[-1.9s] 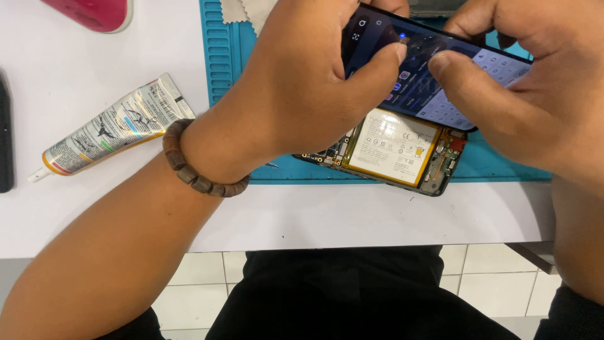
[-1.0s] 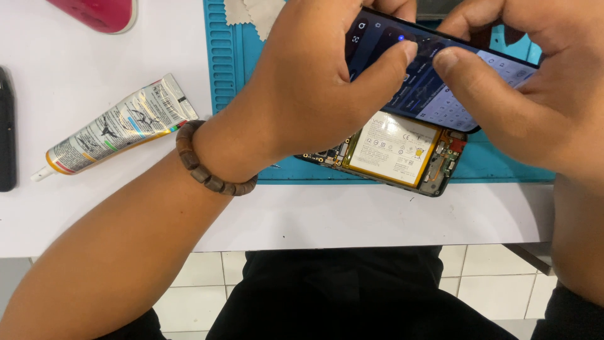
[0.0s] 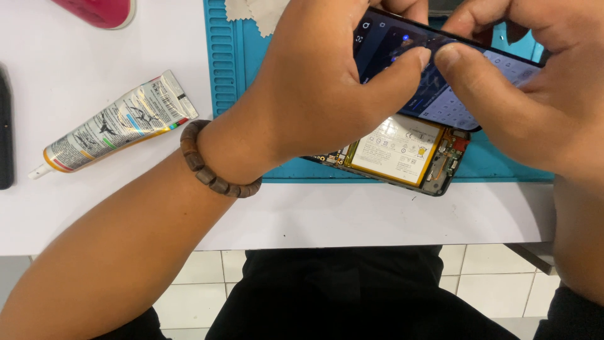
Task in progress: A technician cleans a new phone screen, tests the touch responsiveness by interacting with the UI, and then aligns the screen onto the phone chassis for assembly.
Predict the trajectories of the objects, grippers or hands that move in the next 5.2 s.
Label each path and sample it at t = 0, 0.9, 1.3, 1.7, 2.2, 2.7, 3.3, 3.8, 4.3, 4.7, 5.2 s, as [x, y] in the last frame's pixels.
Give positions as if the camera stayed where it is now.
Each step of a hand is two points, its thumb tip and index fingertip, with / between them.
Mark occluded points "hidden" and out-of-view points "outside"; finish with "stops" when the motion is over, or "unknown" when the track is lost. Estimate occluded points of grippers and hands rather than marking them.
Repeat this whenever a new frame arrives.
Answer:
right hand: [454, 47]/[455, 49] [443, 45]/[459, 49] [442, 44]/[458, 50] [453, 47]/[451, 43] [445, 42]/[457, 50] [444, 41]/[458, 52] [443, 41]/[455, 45] [445, 41]/[456, 49] [442, 42]/[454, 52] [454, 51]/[453, 34] [447, 42]/[452, 43]

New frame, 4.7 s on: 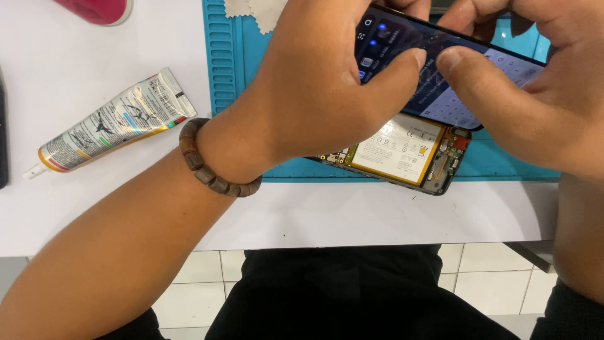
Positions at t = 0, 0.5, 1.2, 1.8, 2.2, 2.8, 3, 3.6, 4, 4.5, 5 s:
left hand: [413, 49]/[409, 32] [416, 41]/[406, 41] [411, 44]/[397, 40] [386, 61]/[387, 41] [392, 55]/[393, 43] [372, 30]/[388, 22] [373, 38]/[383, 24] [391, 53]/outside [372, 56]/[392, 16] [384, 53]/[394, 19] [390, 53]/[394, 27]
right hand: [455, 49]/[454, 32] [448, 39]/[453, 40] [456, 41]/[455, 37] [483, 28]/[455, 33] [479, 27]/[453, 38] [467, 90]/[460, 60] [499, 128]/[468, 39] [475, 95]/[481, 67] [482, 99]/[478, 52] [481, 99]/[469, 45] [460, 65]/[451, 37]

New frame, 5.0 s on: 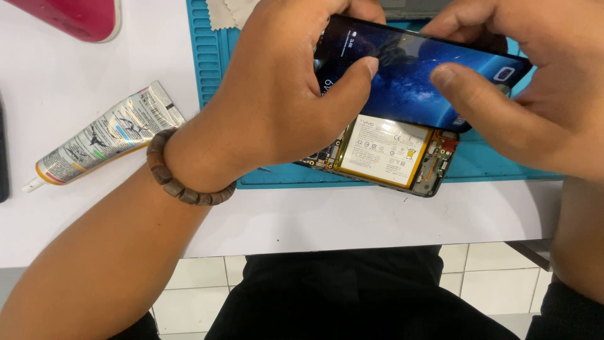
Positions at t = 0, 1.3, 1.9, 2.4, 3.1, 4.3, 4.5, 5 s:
left hand: [370, 59]/[372, 33] [373, 55]/[366, 40] [374, 56]/[367, 38] [373, 55]/[369, 35] [374, 57]/[369, 35] [374, 68]/[364, 47] stops
right hand: [444, 67]/[435, 39] [423, 70]/[431, 53] [420, 74]/[432, 39] [419, 75]/[430, 41] [423, 71]/[429, 43] [420, 74]/[429, 39] stops

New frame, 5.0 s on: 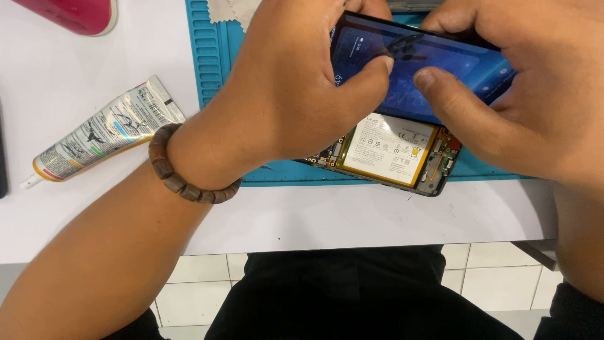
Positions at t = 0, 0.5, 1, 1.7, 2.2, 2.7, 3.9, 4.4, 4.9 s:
left hand: [388, 60]/[374, 41] [387, 59]/[374, 39] [386, 62]/[374, 40] [385, 63]/[376, 38] [388, 60]/[377, 39] [386, 62]/[375, 39] [377, 54]/[378, 25] [377, 56]/[371, 36] [388, 63]/[371, 45]
right hand: [425, 72]/[439, 32] [426, 71]/[442, 30] [429, 74]/[437, 33] [423, 70]/[437, 34] [423, 71]/[433, 44] [423, 72]/[436, 38] [424, 70]/[435, 35] [424, 73]/[435, 37] [427, 72]/[438, 32]

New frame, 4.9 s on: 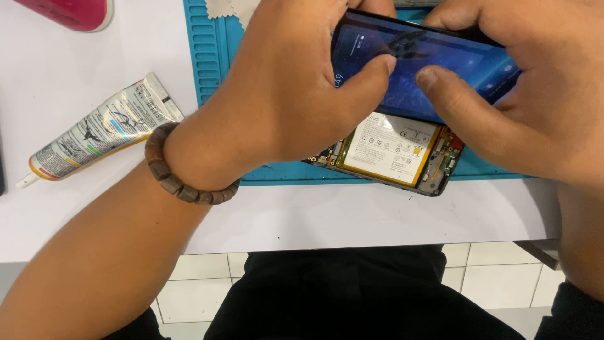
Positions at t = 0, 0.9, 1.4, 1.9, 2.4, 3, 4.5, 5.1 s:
left hand: [391, 60]/[373, 41] [392, 64]/[382, 33] [397, 64]/[384, 31] [398, 63]/[382, 33] [394, 69]/[382, 30] [392, 62]/[382, 27] [373, 57]/[372, 36] [408, 78]/[382, 21]
right hand: [430, 69]/[441, 28] [429, 64]/[446, 31] [426, 63]/[448, 40] [423, 61]/[444, 47] [431, 63]/[452, 35] [423, 59]/[442, 46] [429, 55]/[446, 48] [463, 38]/[438, 37]

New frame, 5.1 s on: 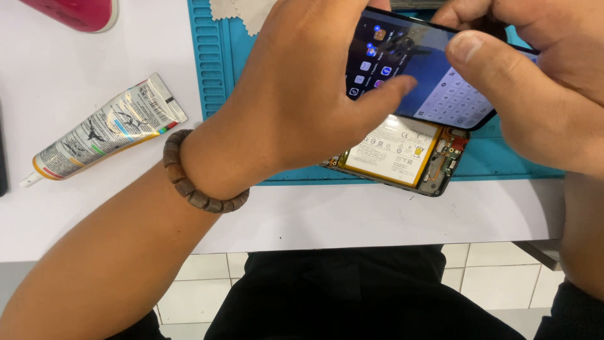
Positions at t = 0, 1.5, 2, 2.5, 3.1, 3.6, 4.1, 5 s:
left hand: [410, 78]/[384, 20] [351, 83]/[388, 21] [372, 72]/[385, 19] [403, 66]/[388, 30] stops
right hand: [464, 38]/[439, 37] [471, 98]/[462, 51] [487, 88]/[466, 34] [446, 61]/[452, 44] [435, 60]/[449, 62] [434, 59]/[446, 61] [435, 60]/[448, 59] [441, 63]/[449, 58]

